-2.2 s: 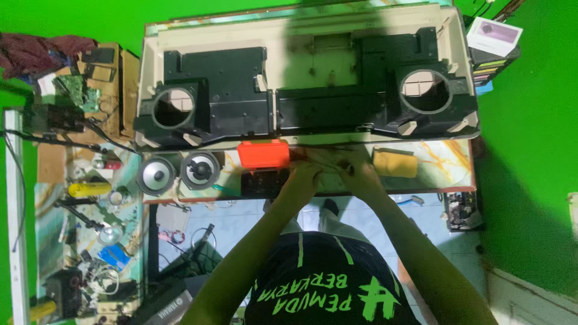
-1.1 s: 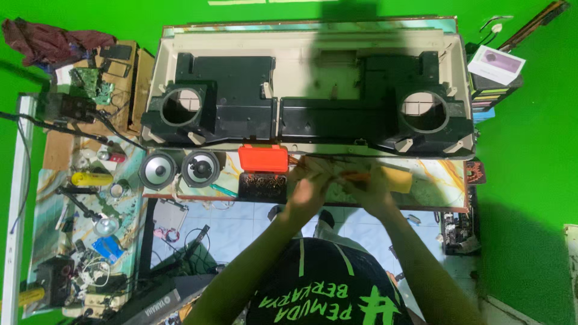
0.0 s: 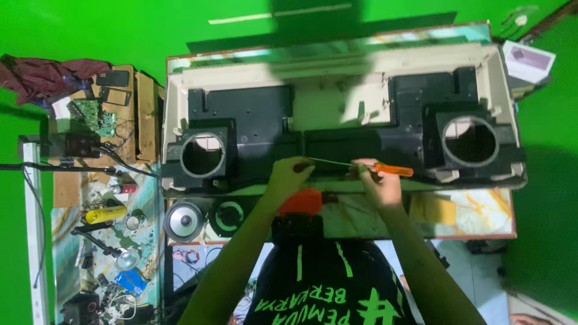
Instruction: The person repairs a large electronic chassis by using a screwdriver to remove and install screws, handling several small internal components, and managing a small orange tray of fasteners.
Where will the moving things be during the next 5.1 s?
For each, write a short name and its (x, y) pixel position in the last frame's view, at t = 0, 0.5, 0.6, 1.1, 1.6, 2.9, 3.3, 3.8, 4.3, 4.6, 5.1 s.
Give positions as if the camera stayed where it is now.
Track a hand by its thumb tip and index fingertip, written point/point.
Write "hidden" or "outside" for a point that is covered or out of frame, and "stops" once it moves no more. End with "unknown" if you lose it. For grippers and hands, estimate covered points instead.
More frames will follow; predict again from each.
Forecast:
orange-handled screwdriver: (363, 166) (364, 155) (361, 156) (360, 160) (366, 146) (292, 152) (296, 151) (298, 149) (299, 147) stops
left hand: (313, 166)/(310, 158) (308, 170)/(308, 166) (305, 169)/(305, 164) (306, 168)/(306, 166) (305, 170)/(305, 166) (301, 174)/(301, 167) (300, 177)/(301, 169) (296, 178)/(295, 172) (303, 177)/(303, 173) (305, 186)/(305, 179) (303, 188)/(304, 181)
right hand: (360, 166)/(354, 163) (352, 155)/(350, 154) (352, 155)/(351, 155) (360, 157)/(351, 158) (348, 147)/(343, 154) (309, 172)/(311, 170) (310, 171)/(313, 168) (314, 169)/(317, 167) (314, 168)/(316, 169) (315, 168)/(317, 165) (316, 166)/(319, 164)

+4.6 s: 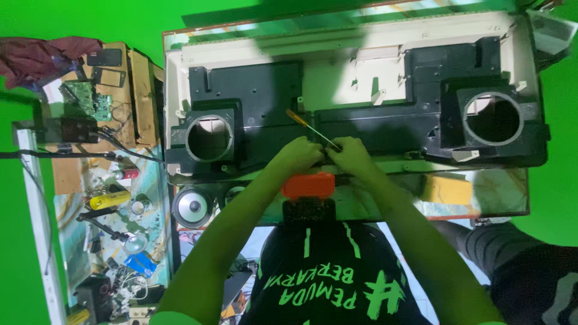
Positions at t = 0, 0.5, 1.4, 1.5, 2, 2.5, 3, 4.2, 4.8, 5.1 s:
orange-handled screwdriver: (311, 127) (313, 127) (311, 122) (311, 123) (310, 126) (302, 134) (312, 119) (311, 120) (346, 99) (377, 98)
left hand: (316, 169)/(315, 162) (313, 170)/(314, 164) (319, 145)/(318, 146) (319, 144)/(318, 146) (318, 150)/(315, 148) (316, 154)/(313, 151) (310, 156)/(307, 151) (307, 153)/(302, 147) (308, 153)/(305, 148) (313, 153)/(314, 149)
right hand: (327, 150)/(328, 147) (328, 148)/(330, 146) (321, 149)/(323, 144) (321, 148)/(322, 143) (322, 147)/(323, 145) (321, 148)/(323, 151) (328, 141)/(327, 144) (328, 142)/(326, 147) (339, 130)/(339, 128) (351, 121)/(353, 118)

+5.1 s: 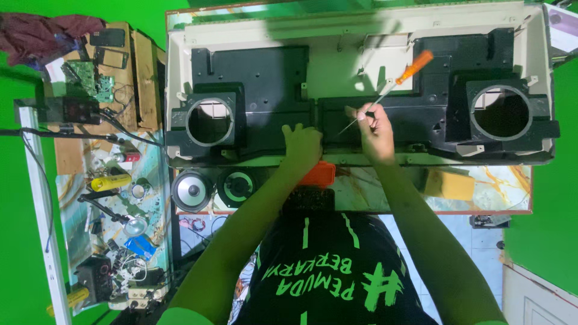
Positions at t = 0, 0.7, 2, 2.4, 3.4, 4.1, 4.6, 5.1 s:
orange-handled screwdriver: (387, 90) (351, 126) (356, 119) (351, 124) (330, 135) (330, 142) (327, 147) (328, 153)
left hand: (318, 145)/(319, 141) (314, 141)/(316, 141) (309, 149)/(314, 139) (308, 145)/(315, 138) (303, 141)/(315, 122) (326, 151)/(329, 134) (323, 153)/(329, 135) (327, 156)/(331, 138)
right hand: (359, 113)/(361, 110) (341, 141)/(340, 132) (325, 141)/(326, 139) (322, 143)/(324, 140) (324, 150)/(325, 147) (335, 152)/(335, 135) (337, 155)/(333, 140) (326, 158)/(325, 145)

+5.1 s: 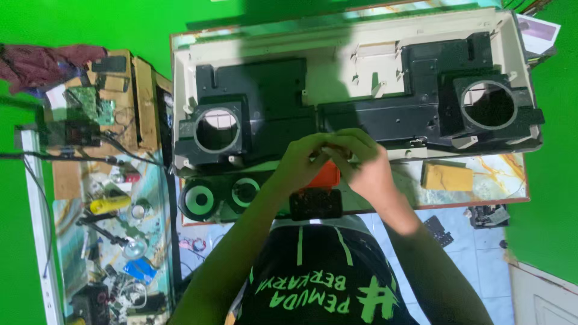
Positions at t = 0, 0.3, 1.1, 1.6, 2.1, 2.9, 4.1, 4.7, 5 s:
orange-handled screwdriver: (332, 148) (331, 145) (331, 140) hidden hidden hidden (332, 138) (332, 139) (339, 134)
right hand: (331, 152)/(330, 139) (344, 152)/(330, 133) (343, 147)/(332, 131) (347, 157)/(337, 143) (325, 156)/(323, 142) (337, 144)/(332, 130) (337, 139)/(334, 124) (344, 141)/(338, 124) (341, 140)/(342, 127)

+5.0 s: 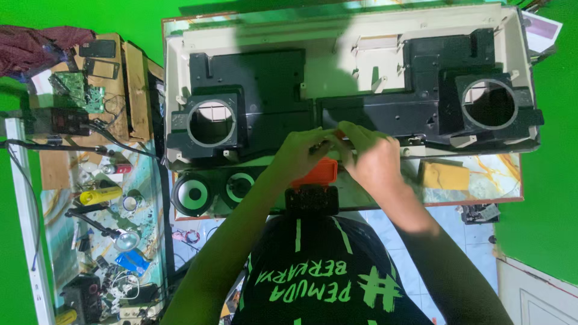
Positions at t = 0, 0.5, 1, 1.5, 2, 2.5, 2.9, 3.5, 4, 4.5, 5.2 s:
orange-handled screwdriver: (337, 135) (328, 143) (326, 143) (305, 128) (311, 136) (311, 134) (307, 133) (307, 133) (304, 128) (329, 145) (328, 191)
left hand: (331, 148)/(336, 135) (328, 147)/(331, 135) (326, 148)/(328, 136) (311, 131)/(307, 132) (311, 143)/(317, 144) (310, 139)/(312, 145) (307, 138)/(312, 137) (309, 137)/(315, 130) (310, 130)/(308, 129) (318, 149)/(318, 144) (316, 199)/(310, 197)
right hand: (339, 142)/(340, 128) (337, 144)/(331, 129) (330, 143)/(329, 129) (346, 143)/(338, 141) (328, 154)/(321, 144) (331, 147)/(328, 125) (323, 139)/(322, 125) (322, 134)/(318, 128) (330, 128)/(329, 122) (350, 141)/(347, 131) (351, 190)/(353, 176)

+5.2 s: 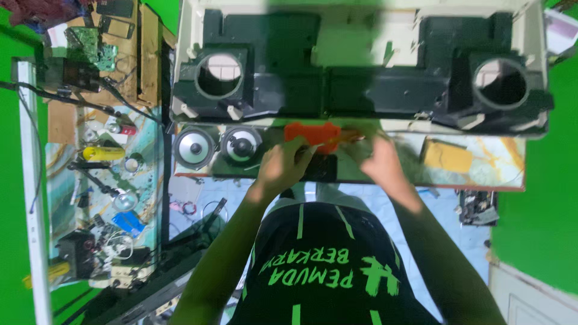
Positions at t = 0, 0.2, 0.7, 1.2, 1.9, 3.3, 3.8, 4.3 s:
orange-handled screwdriver: (325, 144) (310, 152) (292, 157) (303, 150) (301, 149) (306, 136) (324, 108) (326, 93)
left hand: (312, 149)/(307, 150) (301, 163)/(294, 172) (292, 174)/(289, 172) (294, 170)/(294, 159) (292, 169)/(293, 160) (312, 157)/(309, 159) (326, 129)/(326, 127) (326, 109)/(326, 124)
right hand: (348, 147)/(351, 133) (338, 166)/(339, 159) (333, 177)/(331, 170) (329, 167)/(328, 169) (328, 167)/(327, 169) (322, 162)/(325, 158) (336, 133)/(334, 125) (332, 113)/(330, 108)

